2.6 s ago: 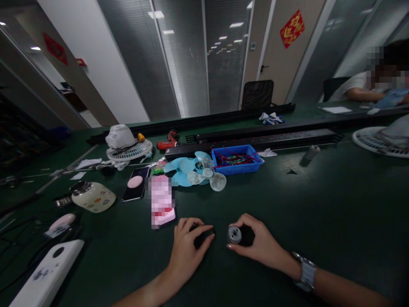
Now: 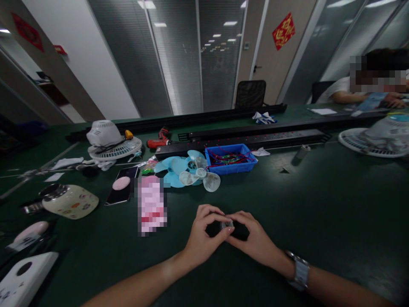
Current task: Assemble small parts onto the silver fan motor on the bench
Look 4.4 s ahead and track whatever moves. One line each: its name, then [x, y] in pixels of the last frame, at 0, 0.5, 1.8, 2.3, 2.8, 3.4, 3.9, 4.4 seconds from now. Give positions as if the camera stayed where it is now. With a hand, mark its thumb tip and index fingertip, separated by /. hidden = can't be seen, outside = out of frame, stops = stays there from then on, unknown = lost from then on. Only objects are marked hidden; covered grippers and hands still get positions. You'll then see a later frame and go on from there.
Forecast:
left hand: [230, 227]/[231, 223] [230, 227]/[236, 219] [229, 225]/[234, 219] [206, 220]/[211, 215] [206, 225]/[210, 220] [226, 224]/[231, 222] [230, 227]/[235, 226] [227, 226]/[234, 225]

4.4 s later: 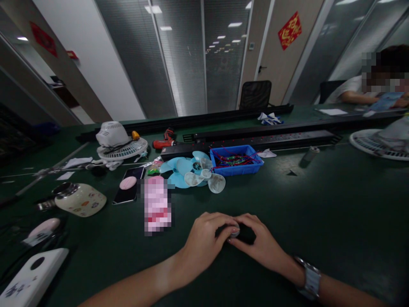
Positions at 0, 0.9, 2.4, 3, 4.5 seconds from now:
left hand: [234, 229]/[241, 228] [238, 232]/[235, 230] [217, 213]/[217, 205] [231, 226]/[233, 222] [232, 225]/[227, 218]

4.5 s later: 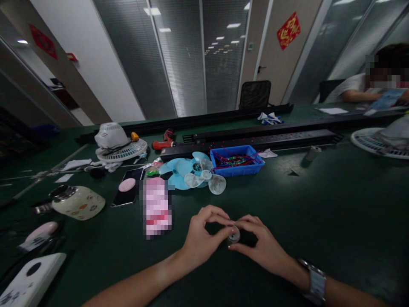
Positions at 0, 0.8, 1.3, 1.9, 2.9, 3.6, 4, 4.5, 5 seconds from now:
small silver fan motor: [233, 235] [236, 224] [233, 234] [233, 233] [233, 232] [236, 223] [235, 233] stops
left hand: [233, 227]/[229, 220] [221, 218]/[222, 210] [230, 230]/[234, 227] [236, 240]/[241, 214] [225, 219]/[222, 221] [218, 213]/[217, 209] [235, 232]/[233, 226] [236, 233]/[236, 219] [237, 236]/[240, 220]
right hand: [231, 245]/[227, 227] [234, 233]/[230, 217] [230, 247]/[225, 228] [230, 247]/[228, 231] [231, 245]/[226, 225] [235, 232]/[230, 215] [231, 244]/[226, 227] [232, 243]/[227, 232] [231, 246]/[225, 228]

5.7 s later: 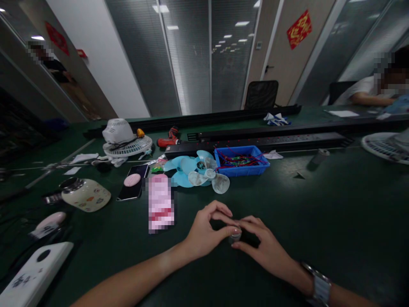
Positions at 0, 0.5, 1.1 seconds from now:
small silver fan motor: [235, 235] [237, 226] [237, 226]
left hand: [240, 230]/[230, 216] [223, 210]/[218, 204] [224, 211]/[222, 207]
right hand: [234, 244]/[228, 225] [237, 234]/[234, 221] [236, 234]/[236, 225]

